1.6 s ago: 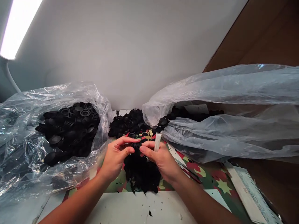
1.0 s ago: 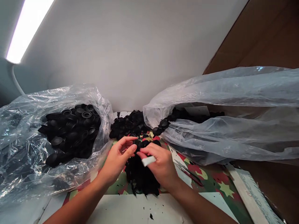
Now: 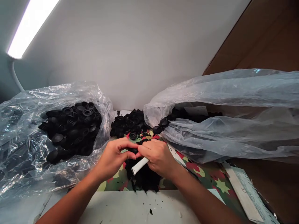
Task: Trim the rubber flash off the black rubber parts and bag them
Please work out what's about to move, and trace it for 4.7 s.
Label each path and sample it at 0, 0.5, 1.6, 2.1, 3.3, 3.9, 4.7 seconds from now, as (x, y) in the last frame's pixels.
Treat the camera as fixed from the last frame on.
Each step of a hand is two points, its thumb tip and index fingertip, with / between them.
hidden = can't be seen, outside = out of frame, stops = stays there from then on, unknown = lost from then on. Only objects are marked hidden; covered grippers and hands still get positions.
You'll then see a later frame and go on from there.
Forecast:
white trimming stick: (141, 165) (130, 188) (162, 144) (151, 142) (150, 156) (146, 151) (139, 168)
black ribbed rubber part: (133, 151) (117, 135) (139, 146) hidden hidden hidden hidden
black ribbed rubber part: hidden hidden hidden (144, 144) (137, 149) (133, 153) (131, 154)
left hand: (136, 153)/(140, 150) (122, 131)/(119, 133) (137, 145)/(135, 137) (61, 120)/(63, 128) (136, 142)/(135, 140) (141, 162)/(142, 150) (133, 159)/(139, 159)
right hand: (137, 151)/(140, 158) (131, 160)/(135, 170) (144, 142)/(144, 153) (151, 144)/(145, 139) (139, 151)/(137, 142) (139, 150)/(138, 154) (140, 156)/(141, 163)

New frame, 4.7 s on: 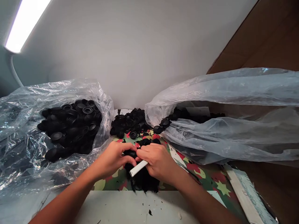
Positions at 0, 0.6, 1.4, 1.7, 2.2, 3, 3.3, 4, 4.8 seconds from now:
white trimming stick: (139, 167) (138, 179) (150, 149) (155, 160) (143, 167) (154, 145) (159, 142) (149, 160) (138, 159)
black ribbed rubber part: (131, 154) (137, 150) (136, 148) (136, 149) (134, 152) (137, 147) (137, 147) (137, 143) (135, 150)
left hand: (133, 159)/(139, 158) (138, 139)/(135, 148) (140, 150)/(139, 144) (138, 150)/(139, 147) (139, 153)/(142, 153) (137, 149)/(137, 144) (141, 150)/(139, 143) (137, 144)/(137, 139) (134, 155)/(142, 145)
right hand: (140, 155)/(141, 163) (140, 157)/(142, 170) (140, 149)/(142, 156) (144, 147)/(141, 150) (143, 150)/(139, 156) (143, 145)/(143, 152) (140, 146)/(142, 157) (139, 150)/(138, 158) (138, 150)/(138, 154)

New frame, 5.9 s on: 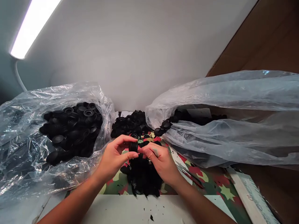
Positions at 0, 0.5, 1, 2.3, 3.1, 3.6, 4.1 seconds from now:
white trimming stick: (154, 152) (165, 149) (164, 148) (171, 181) (174, 160) (170, 159) (173, 155)
black ribbed rubber part: (133, 147) (139, 152) (139, 153) (134, 154) (133, 146) (129, 145) (92, 120)
left hand: (140, 154)/(137, 142) (143, 159)/(140, 146) (141, 155)/(139, 147) (135, 152)/(137, 157) (134, 144)/(135, 142) (128, 140)/(133, 137) (89, 119)/(96, 112)
right hand: (142, 149)/(140, 157) (144, 149)/(145, 163) (143, 149)/(146, 161) (144, 158)/(143, 164) (152, 143)/(152, 149) (149, 144)/(149, 148) (151, 143)/(153, 149)

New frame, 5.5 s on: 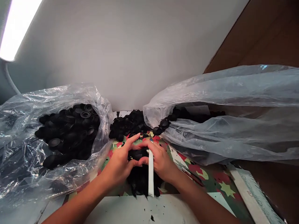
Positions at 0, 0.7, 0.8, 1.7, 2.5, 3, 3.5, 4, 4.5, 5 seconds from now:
white trimming stick: (151, 171) (161, 185) (159, 187) (173, 161) (137, 176) (144, 189) (143, 173) (161, 147) (145, 163) (143, 155)
black ribbed rubber part: (138, 154) (129, 153) (129, 153) (132, 148) (133, 155) (133, 155) (127, 144) (138, 149) (138, 145) (137, 149)
left hand: (136, 160)/(139, 135) (138, 161)/(137, 138) (137, 160)/(136, 136) (137, 150)/(138, 142) (135, 160)/(139, 156) (135, 156)/(137, 157) (131, 147)/(131, 139) (139, 151)/(139, 143) (137, 147)/(135, 139) (129, 152)/(139, 143)
right hand: (136, 157)/(136, 147) (141, 159)/(139, 164) (141, 159)/(137, 164) (155, 143)/(147, 140) (135, 156)/(137, 155) (138, 159)/(141, 166) (137, 156)/(137, 160) (141, 149)/(144, 158) (140, 150)/(140, 158) (142, 149)/(136, 140)

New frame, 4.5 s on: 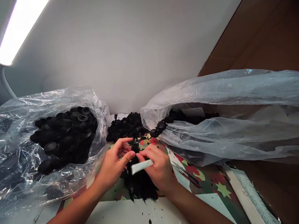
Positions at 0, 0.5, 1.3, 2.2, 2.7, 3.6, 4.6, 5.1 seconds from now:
white trimming stick: (143, 166) (140, 157) (133, 169) (143, 159) (157, 143) (141, 156) (141, 168) (178, 182)
black ribbed rubber part: (135, 147) (134, 151) (130, 157) (127, 146) (135, 152) (49, 160) stops
left hand: (134, 149)/(133, 142) (127, 154)/(137, 145) (133, 159)/(138, 157) (130, 151)/(130, 138) (137, 155)/(136, 145) (99, 133)/(106, 131) (139, 156)/(137, 147) (136, 160)/(137, 144)
right hand: (138, 153)/(138, 160) (139, 152)/(134, 142) (139, 156)/(141, 167) (134, 155)/(131, 158) (140, 148)/(142, 160) (141, 159)/(140, 162) (143, 155)/(138, 160) (152, 158)/(137, 151)

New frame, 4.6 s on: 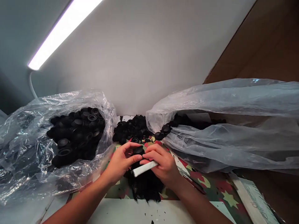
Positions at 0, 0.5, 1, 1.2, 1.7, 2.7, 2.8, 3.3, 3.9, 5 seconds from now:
white trimming stick: (146, 167) (182, 182) (163, 182) (163, 183) (162, 184) (148, 166) (152, 164) (160, 153) (145, 171) (149, 161)
black ribbed rubber part: (138, 151) (137, 155) (134, 155) (134, 155) (134, 156) (138, 155) (138, 154) (137, 153) (137, 156) (131, 148)
left hand: (145, 156)/(143, 148) (141, 160)/(142, 145) (139, 160)/(138, 141) (139, 161)/(138, 141) (137, 161)/(138, 138) (137, 158)/(144, 150) (137, 156)/(143, 148) (144, 158)/(142, 147) (142, 159)/(143, 157) (133, 143)/(130, 149)
right hand: (148, 155)/(143, 160) (157, 157)/(142, 151) (144, 160)/(143, 165) (144, 159)/(142, 165) (146, 157)/(140, 159) (141, 157)/(141, 152) (141, 157)/(141, 151) (140, 153)/(143, 153) (142, 156)/(145, 162) (145, 149)/(147, 159)

